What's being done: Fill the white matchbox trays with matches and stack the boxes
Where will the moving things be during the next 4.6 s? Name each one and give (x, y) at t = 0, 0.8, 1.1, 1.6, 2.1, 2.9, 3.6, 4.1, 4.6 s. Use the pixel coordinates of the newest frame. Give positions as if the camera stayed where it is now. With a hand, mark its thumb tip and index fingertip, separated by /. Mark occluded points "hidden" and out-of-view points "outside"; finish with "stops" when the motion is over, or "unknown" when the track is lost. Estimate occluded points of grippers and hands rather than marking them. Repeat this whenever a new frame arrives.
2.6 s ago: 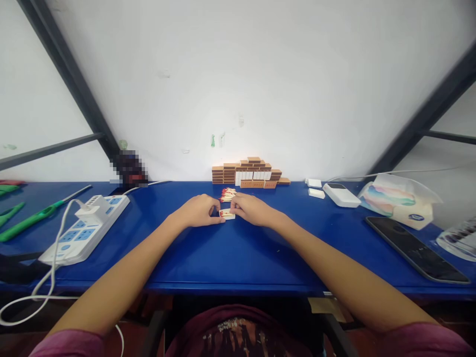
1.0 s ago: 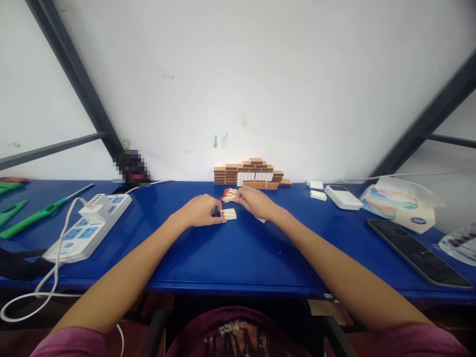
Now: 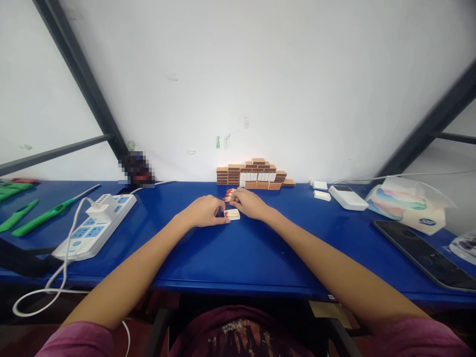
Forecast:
right hand: (231, 202)/(233, 203) (238, 203)/(241, 205) (235, 208)/(237, 210) (233, 211)/(235, 214) (235, 212)/(237, 214) (235, 203)/(232, 204) (236, 205)/(239, 206) (243, 210)/(249, 211) (243, 208)/(249, 210)

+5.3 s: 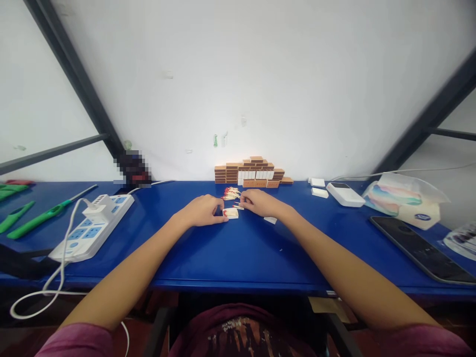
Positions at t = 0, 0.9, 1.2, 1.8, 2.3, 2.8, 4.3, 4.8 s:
right hand: (241, 204)/(244, 206) (238, 206)/(242, 208) (240, 208)/(244, 210) (241, 206)/(245, 209) (241, 207)/(244, 209) (241, 203)/(243, 205) (234, 206)/(235, 208) (231, 198)/(233, 199)

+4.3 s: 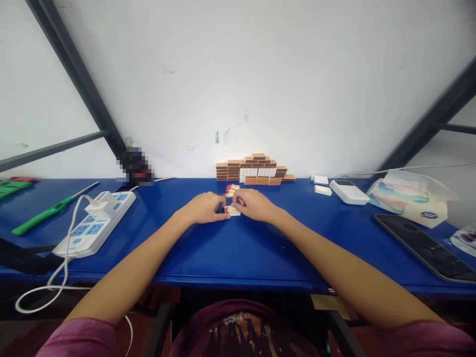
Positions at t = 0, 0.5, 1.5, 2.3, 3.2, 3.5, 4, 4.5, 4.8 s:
right hand: (236, 203)/(237, 205) (233, 195)/(235, 196) (244, 198)/(245, 199) (238, 209)/(239, 212) (237, 207)/(239, 211) (237, 208)/(240, 211) (234, 198)/(236, 199) (238, 199)/(239, 200) (240, 199)/(242, 201)

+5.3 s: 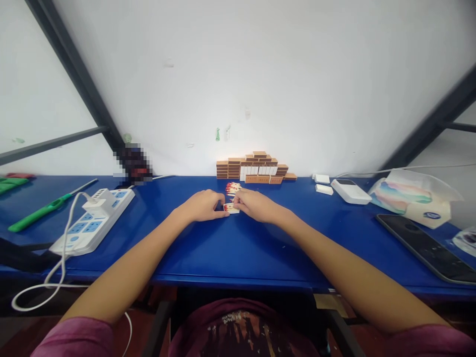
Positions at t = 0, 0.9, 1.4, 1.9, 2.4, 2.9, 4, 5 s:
white matchbox tray: (231, 208) (230, 208) (232, 209) (232, 210) (233, 209) (231, 208) (221, 201) (229, 212)
left hand: (229, 214)/(222, 209) (229, 214)/(222, 209) (231, 215)/(224, 210) (230, 215)/(224, 210) (230, 216)/(223, 211) (228, 214)/(221, 210) (231, 208)/(227, 198) (226, 219)/(221, 212)
right hand: (236, 204)/(238, 207) (234, 206)/(236, 208) (235, 205)/(237, 207) (235, 208)/(237, 210) (238, 200)/(239, 201) (237, 198)/(234, 199) (257, 188)/(262, 194) (231, 207)/(233, 208)

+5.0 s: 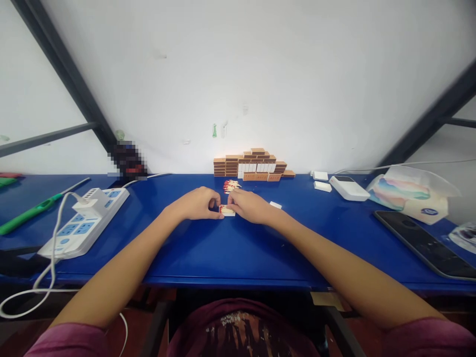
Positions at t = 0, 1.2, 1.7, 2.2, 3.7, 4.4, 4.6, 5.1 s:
white matchbox tray: (227, 211) (228, 210) (227, 210) (228, 210) (223, 198) (219, 201) (220, 201) (211, 197)
left hand: (224, 218)/(219, 211) (225, 218)/(218, 211) (224, 218)/(219, 211) (225, 218)/(219, 211) (221, 206)/(214, 199) (218, 209)/(212, 204) (218, 208)/(212, 203) (217, 197)/(213, 186)
right hand: (228, 206)/(231, 207) (229, 204)/(227, 207) (232, 206)/(222, 210) (234, 206)/(226, 210) (248, 196)/(240, 198) (246, 197)/(239, 200) (242, 197)/(239, 197) (250, 185)/(252, 189)

